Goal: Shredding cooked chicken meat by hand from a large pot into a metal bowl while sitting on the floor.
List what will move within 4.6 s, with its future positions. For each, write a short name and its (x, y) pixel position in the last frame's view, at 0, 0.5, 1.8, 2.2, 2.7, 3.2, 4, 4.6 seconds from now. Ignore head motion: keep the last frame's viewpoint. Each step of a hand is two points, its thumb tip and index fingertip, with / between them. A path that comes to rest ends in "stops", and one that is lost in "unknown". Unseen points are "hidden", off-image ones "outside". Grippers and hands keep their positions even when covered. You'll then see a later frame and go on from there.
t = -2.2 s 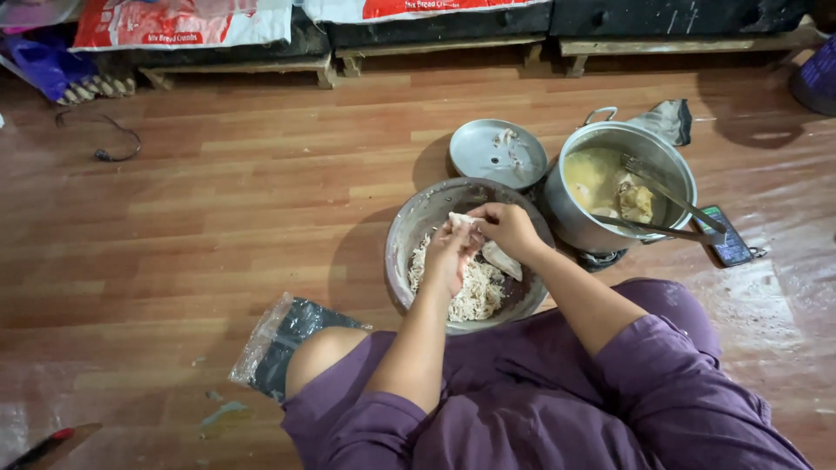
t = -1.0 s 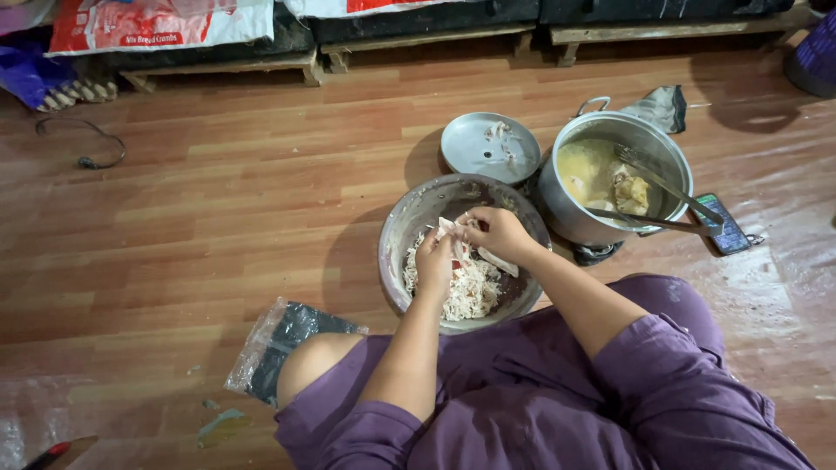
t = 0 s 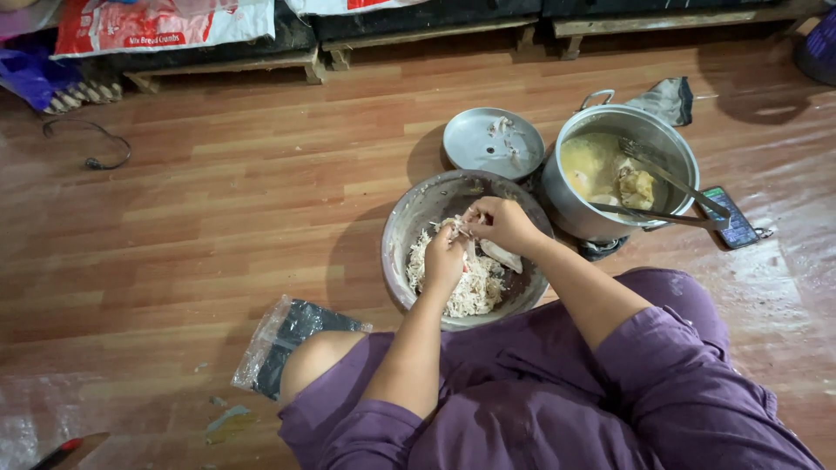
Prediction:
piece of cooked white chicken meat: (457, 227) (459, 227) (453, 223) (448, 223) stops
left hand: (464, 238)/(465, 229) (464, 237)/(459, 226) (450, 225)/(453, 218) (445, 232)/(433, 220) (436, 232)/(419, 224) (439, 232)/(424, 224) (439, 233)/(426, 224) (452, 232)/(438, 225)

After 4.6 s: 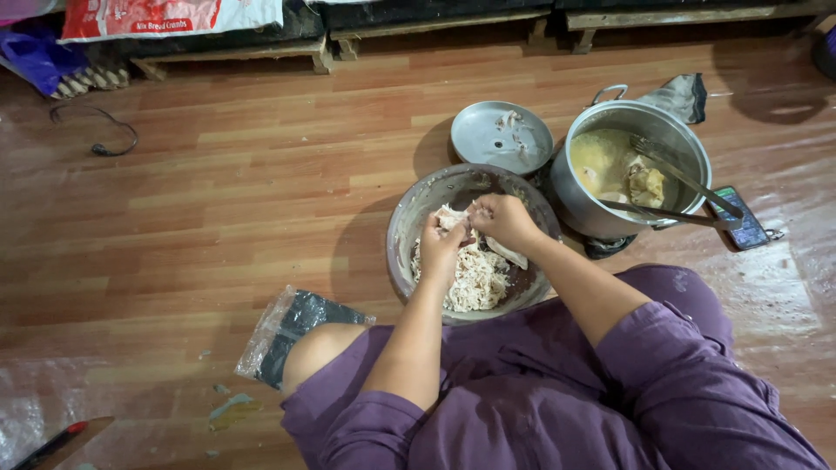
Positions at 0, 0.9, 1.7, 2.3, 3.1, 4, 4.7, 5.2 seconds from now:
piece of cooked white chicken meat: (451, 218) (450, 216) (429, 225) (423, 224) (438, 232) (446, 224) (459, 221) (462, 218)
left hand: (459, 225)/(444, 218) (460, 220)/(444, 215) (439, 222)/(428, 218) (433, 216)/(423, 216) (453, 227)/(449, 231) (459, 221)/(459, 223) (466, 224)/(462, 213) (463, 223)/(453, 220)
right hand: (473, 221)/(474, 213) (473, 216)/(474, 213) (492, 217)/(491, 212) (488, 251)/(486, 254) (466, 210)/(467, 209) (486, 210)/(482, 212) (475, 229)/(474, 221) (478, 227)/(480, 224)

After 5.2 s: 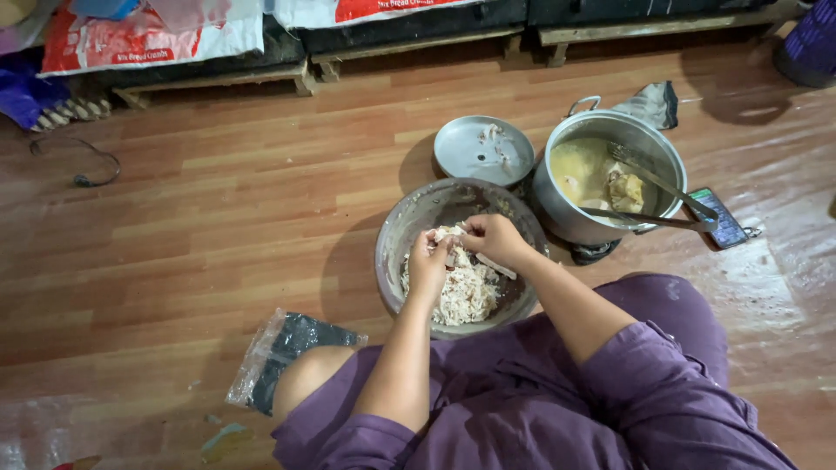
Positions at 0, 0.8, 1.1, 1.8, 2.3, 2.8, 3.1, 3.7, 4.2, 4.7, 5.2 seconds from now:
piece of cooked white chicken meat: (447, 234) (446, 237) (437, 239) (441, 234) (446, 236) (448, 232) (451, 231) (444, 233) (427, 240) (443, 234) (434, 238)
left hand: (448, 239)/(438, 236) (448, 241)/(449, 234) (445, 239)/(446, 234) (445, 240)/(440, 237) (452, 244)/(452, 238) (446, 237)/(446, 235) (450, 235)/(445, 232) (446, 235)/(448, 231) (443, 239)/(428, 228) (443, 236)/(424, 222) (433, 236)/(436, 236)
right hand: (462, 242)/(465, 239) (471, 224)/(461, 223) (469, 219)/(466, 221) (455, 236)/(451, 223) (464, 227)/(463, 229) (462, 232)/(461, 233) (461, 232)/(462, 233) (464, 223)/(464, 227) (466, 230)/(462, 225) (455, 240)/(450, 231) (462, 230)/(462, 231)

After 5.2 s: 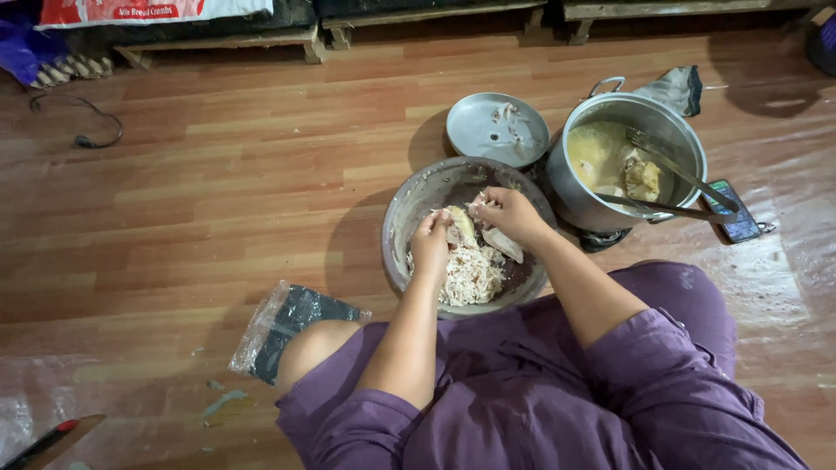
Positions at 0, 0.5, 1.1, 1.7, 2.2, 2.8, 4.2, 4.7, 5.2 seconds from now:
piece of cooked white chicken meat: (447, 217) (462, 211) (464, 212) (457, 212) stops
left hand: (446, 215)/(449, 215) (457, 216)/(455, 203) (469, 218)/(461, 205) (458, 218)/(453, 206) (448, 214)/(449, 207) (455, 221)/(450, 208) (460, 221)/(456, 207) (457, 216)/(457, 204) (453, 216)/(450, 206)

